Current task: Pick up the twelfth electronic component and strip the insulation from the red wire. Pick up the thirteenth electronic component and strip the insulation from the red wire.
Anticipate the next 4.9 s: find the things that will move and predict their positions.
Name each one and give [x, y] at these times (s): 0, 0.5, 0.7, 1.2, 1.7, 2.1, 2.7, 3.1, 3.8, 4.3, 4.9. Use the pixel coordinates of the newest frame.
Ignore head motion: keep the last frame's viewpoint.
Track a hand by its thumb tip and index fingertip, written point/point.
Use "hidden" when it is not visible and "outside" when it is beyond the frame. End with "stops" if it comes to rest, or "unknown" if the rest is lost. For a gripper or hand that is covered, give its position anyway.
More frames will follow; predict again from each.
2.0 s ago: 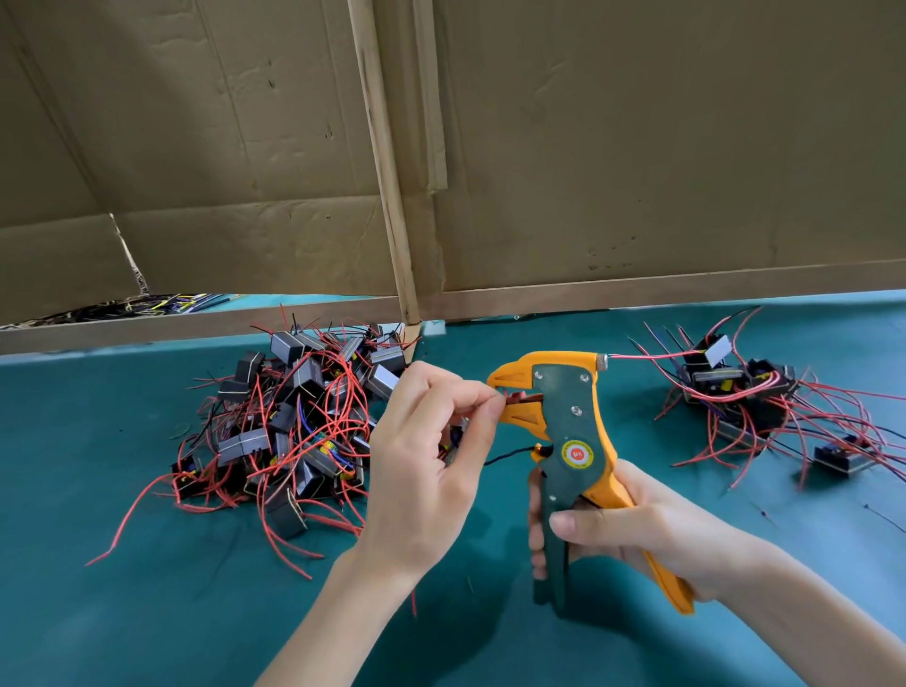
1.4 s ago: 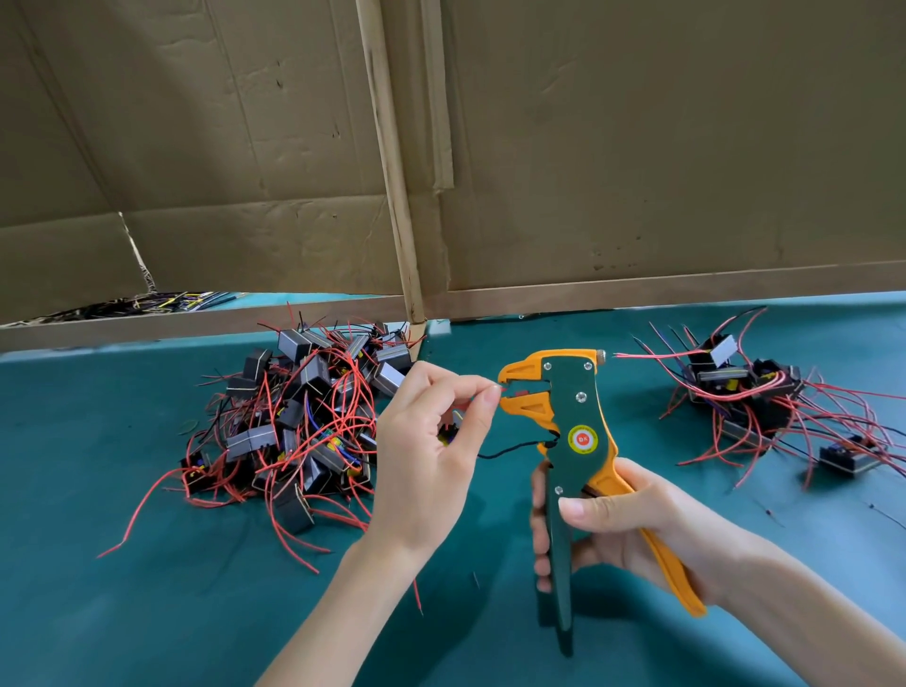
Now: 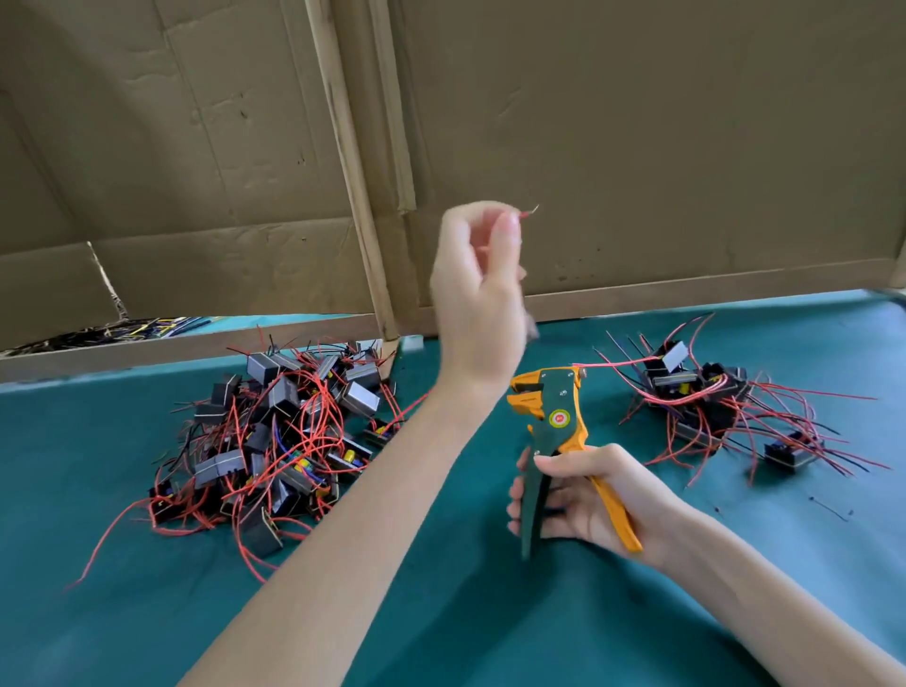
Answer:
green and orange wire stripper: [558, 419] [594, 404] [607, 398] [637, 385] [597, 401] [563, 423] [552, 426] [551, 426] [546, 428] [543, 439] [538, 449]
black electronic component with wires: [529, 326] hidden hidden hidden hidden [618, 407] stops
black electronic component with wires: [374, 439] [374, 439] [374, 439] [388, 437] [402, 435] [413, 434] [430, 458] [429, 465] [430, 467] [425, 465] [418, 471]
left hand: [502, 225]/[512, 228] [688, 339]/[707, 302] [608, 379]/[642, 359] [401, 438]/[401, 397] [408, 435]/[400, 411] [407, 404]/[409, 408] [434, 421]/[420, 427] [438, 413]/[412, 425] [424, 412]/[423, 407] [454, 410]/[459, 415] [457, 412]/[459, 427]

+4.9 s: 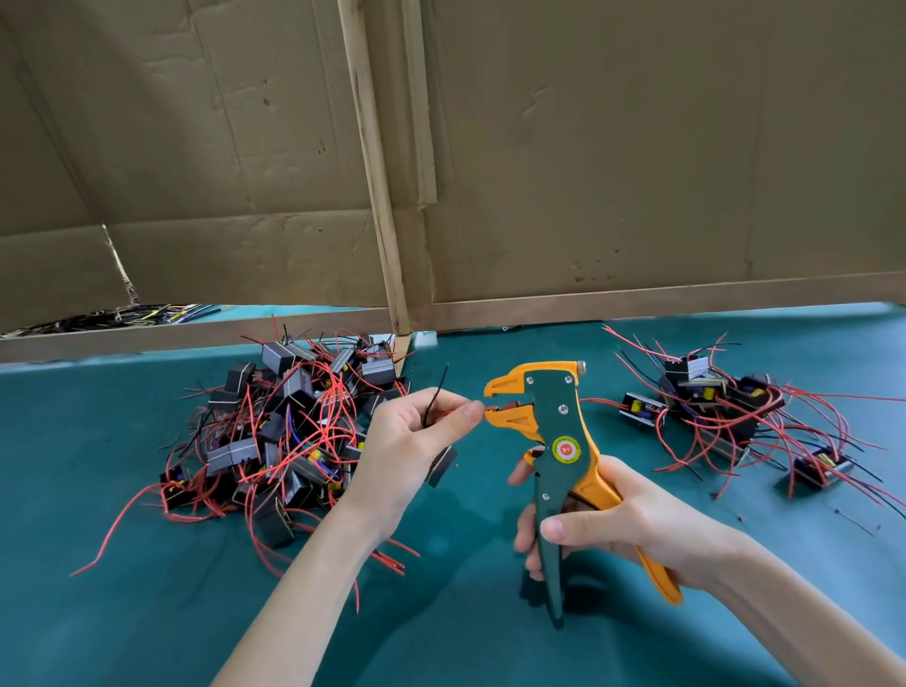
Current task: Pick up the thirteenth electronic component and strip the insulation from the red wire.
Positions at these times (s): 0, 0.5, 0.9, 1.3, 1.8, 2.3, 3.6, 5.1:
green and orange wire stripper: [563, 449] [562, 456] [554, 460] [563, 444] [554, 455] [553, 458] [559, 467] [574, 425]
black electronic component with wires: [440, 466] [431, 467] [420, 462] [445, 476] [431, 460] [428, 462] [422, 470] [714, 363]
left hand: [483, 408]/[482, 423] [481, 414]/[483, 430] [470, 415]/[470, 430] [444, 389]/[445, 419] [464, 396]/[478, 417] [468, 408]/[468, 432] [465, 415]/[473, 440] [506, 392]/[556, 375]
right hand: [536, 524]/[513, 481] [529, 527]/[523, 497] [506, 522]/[531, 523] [505, 505]/[541, 525] [512, 527]/[501, 516] [514, 530]/[503, 518] [512, 526]/[537, 540] [546, 460]/[530, 470]

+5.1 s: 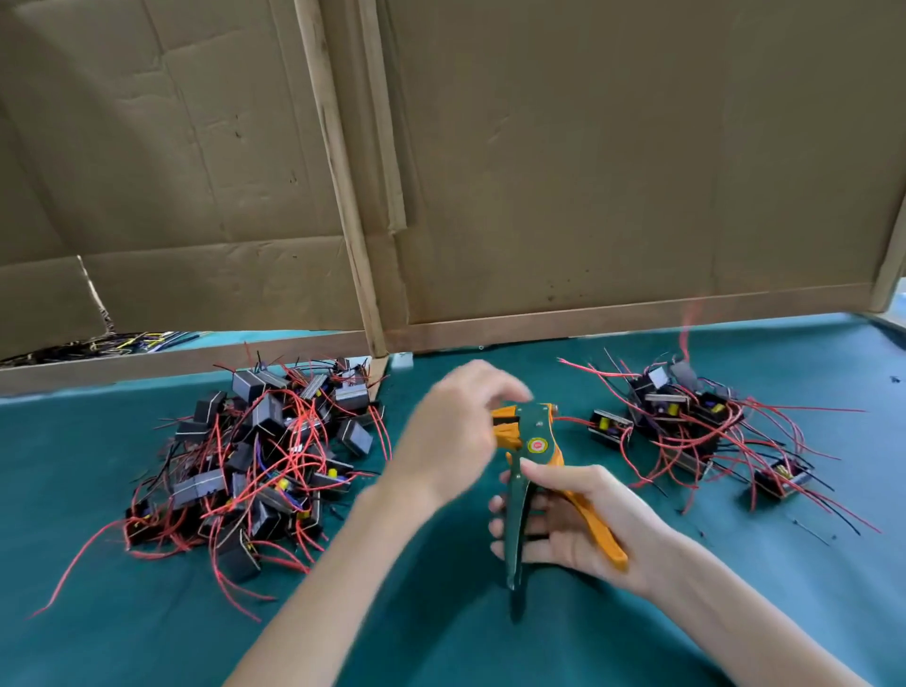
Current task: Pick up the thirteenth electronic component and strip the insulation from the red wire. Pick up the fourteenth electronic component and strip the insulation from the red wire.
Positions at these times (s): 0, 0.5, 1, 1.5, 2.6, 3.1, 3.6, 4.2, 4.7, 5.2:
green and orange wire stripper: [537, 446] [532, 447] [534, 446] [535, 446] [564, 427] [564, 427] [548, 429] [545, 433] [544, 442] [543, 446]
black electronic component with wires: [351, 397] [358, 395] [351, 393] [354, 392] [470, 452] [472, 462] [451, 425] [438, 437] stops
left hand: [469, 415]/[518, 397] [346, 390]/[356, 371] [332, 401]/[344, 387] [365, 397]/[351, 386] [489, 444]/[495, 441] [486, 438]/[482, 437] [464, 396]/[463, 386] [464, 403]/[468, 402] [474, 403]/[475, 406] [472, 410]/[474, 411]
right hand: [509, 482]/[496, 492] [509, 503]/[493, 485] [508, 501]/[495, 483] [509, 498]/[496, 480] [541, 469]/[529, 458] [540, 471]/[527, 456] [526, 489]/[508, 462] [515, 502]/[489, 471] [510, 515]/[502, 483] [505, 509]/[504, 493]

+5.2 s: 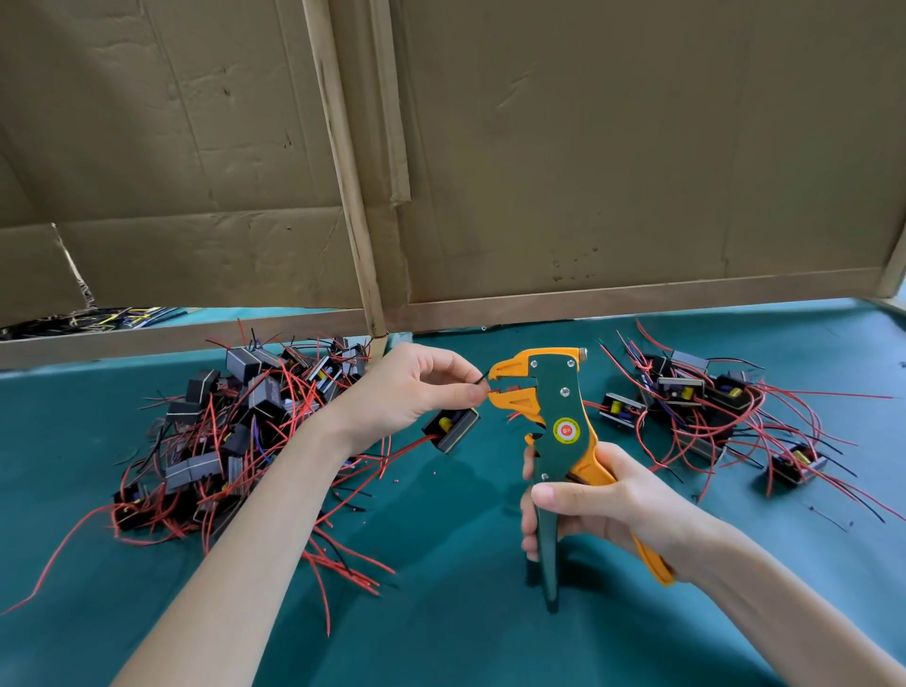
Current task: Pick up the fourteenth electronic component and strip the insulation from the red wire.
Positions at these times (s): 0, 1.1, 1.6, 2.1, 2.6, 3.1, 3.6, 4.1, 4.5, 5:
green and orange wire stripper: [565, 431] [589, 408] [585, 409] [581, 413] [570, 423] stops
black electronic component with wires: [452, 426] [454, 416] [464, 415] [466, 410] [466, 410] [457, 415] [448, 418] stops
left hand: [486, 392]/[488, 393] [457, 374]/[456, 376] [475, 367]/[476, 368] [485, 382]/[490, 379] [493, 376]/[502, 369] [498, 380]/[499, 380] [494, 384]/[495, 385] [489, 383]/[503, 377] stops
right hand: [526, 496]/[522, 480] [538, 463]/[526, 457] [537, 464]/[525, 452] [534, 468]/[523, 458] [530, 485]/[518, 472] [525, 488]/[519, 478] [528, 491]/[524, 487] stops

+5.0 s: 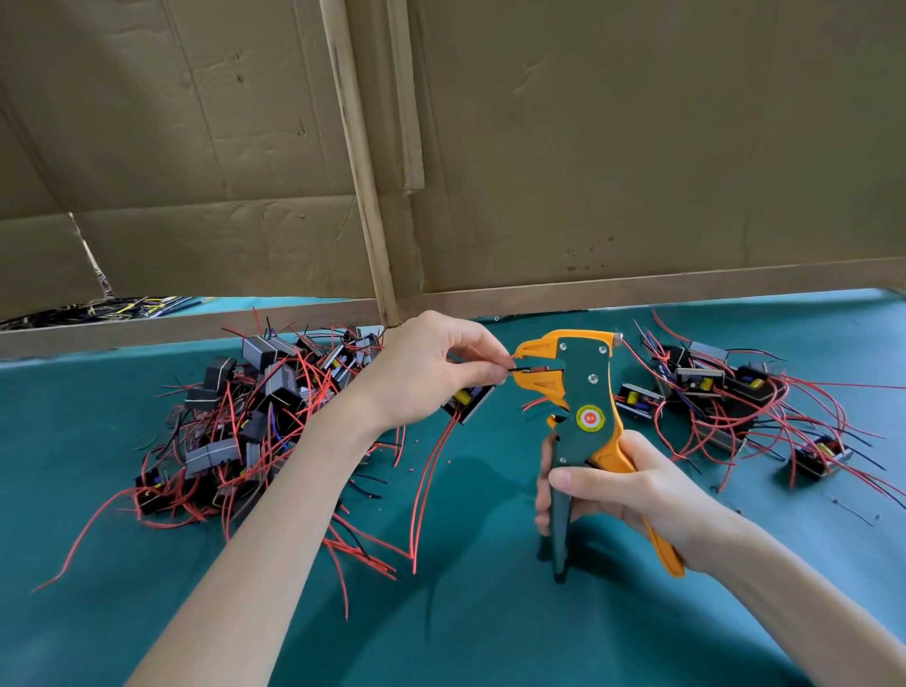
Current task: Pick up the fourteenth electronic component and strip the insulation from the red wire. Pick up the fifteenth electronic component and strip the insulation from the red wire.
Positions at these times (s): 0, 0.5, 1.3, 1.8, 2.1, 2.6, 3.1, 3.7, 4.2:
green and orange wire stripper: [589, 418] [591, 419] [581, 414] [608, 402] [611, 400] [616, 396] [617, 395] [627, 392] [630, 392]
black electronic component with wires: [467, 401] [467, 402] [462, 407] [603, 297] [648, 336] [715, 396] stops
black electronic component with wires: hidden hidden hidden [380, 410] [380, 410] [381, 416] [420, 390] [448, 419] hidden
left hand: [506, 373]/[519, 367] [509, 372]/[518, 370] [489, 378]/[495, 374] [575, 269]/[570, 247] [730, 344]/[683, 311] [361, 392]/[361, 394] [419, 382]/[410, 384] [424, 425]/[444, 410] [482, 411]/[476, 387]
right hand: [548, 480]/[542, 473] [533, 478]/[550, 480] [535, 476]/[522, 469] [569, 444]/[552, 443] unknown

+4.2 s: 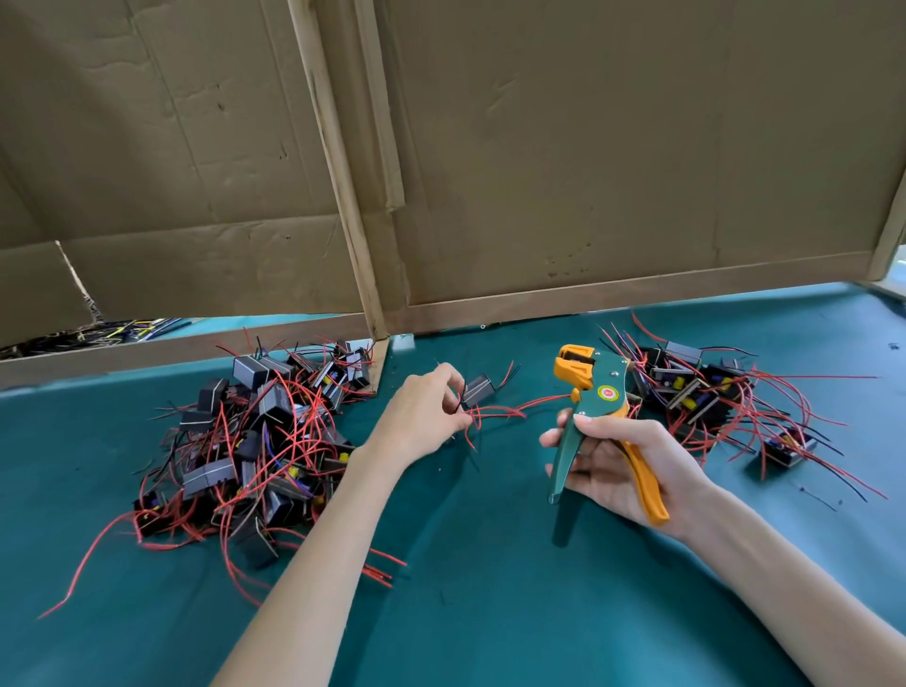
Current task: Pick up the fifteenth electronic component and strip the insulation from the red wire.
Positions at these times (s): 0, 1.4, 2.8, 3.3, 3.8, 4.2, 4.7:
green and orange wire stripper: [606, 395] [587, 401] [573, 415] stops
black electronic component with wires: hidden [445, 427] [430, 418] [425, 422] [432, 418] [425, 416] [414, 407]
left hand: [470, 419]/[463, 396] [488, 368]/[491, 363] [504, 379]/[502, 381] [499, 383]/[499, 388] [503, 377]/[503, 384] [499, 373]/[497, 378] [490, 365]/[487, 368]
right hand: [570, 428]/[556, 427] [551, 455]/[536, 448] [533, 474]/[522, 461] [538, 478]/[525, 469] stops

